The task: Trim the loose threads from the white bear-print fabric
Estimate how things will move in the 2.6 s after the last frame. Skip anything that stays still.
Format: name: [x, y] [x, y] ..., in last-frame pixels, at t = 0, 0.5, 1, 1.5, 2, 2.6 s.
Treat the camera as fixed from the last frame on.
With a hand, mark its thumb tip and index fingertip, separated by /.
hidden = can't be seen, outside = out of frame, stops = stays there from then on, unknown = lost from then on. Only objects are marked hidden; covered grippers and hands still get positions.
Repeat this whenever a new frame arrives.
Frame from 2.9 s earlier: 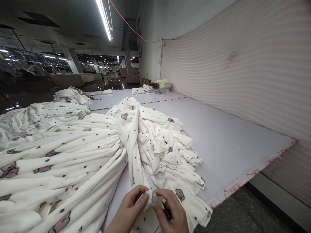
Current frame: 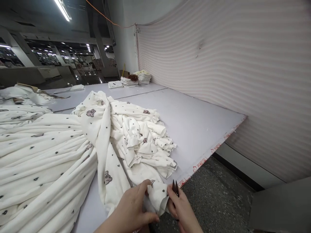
white bear-print garment: [114, 175] [115, 170] [110, 168] [107, 166] [107, 167] [104, 161]
black thread snips: [175, 190] [163, 186] [150, 188] [143, 190] [144, 187] [145, 173]
left hand: [151, 208]/[152, 185] [141, 184]/[145, 188] [139, 188]/[139, 188] [134, 183]/[135, 187] [132, 185]/[131, 183] [114, 189]/[120, 189]
right hand: [169, 183]/[166, 189] [159, 182]/[158, 184] [142, 181]/[141, 187] [136, 189]/[134, 186] [133, 183]/[135, 181] [136, 171]/[134, 174]

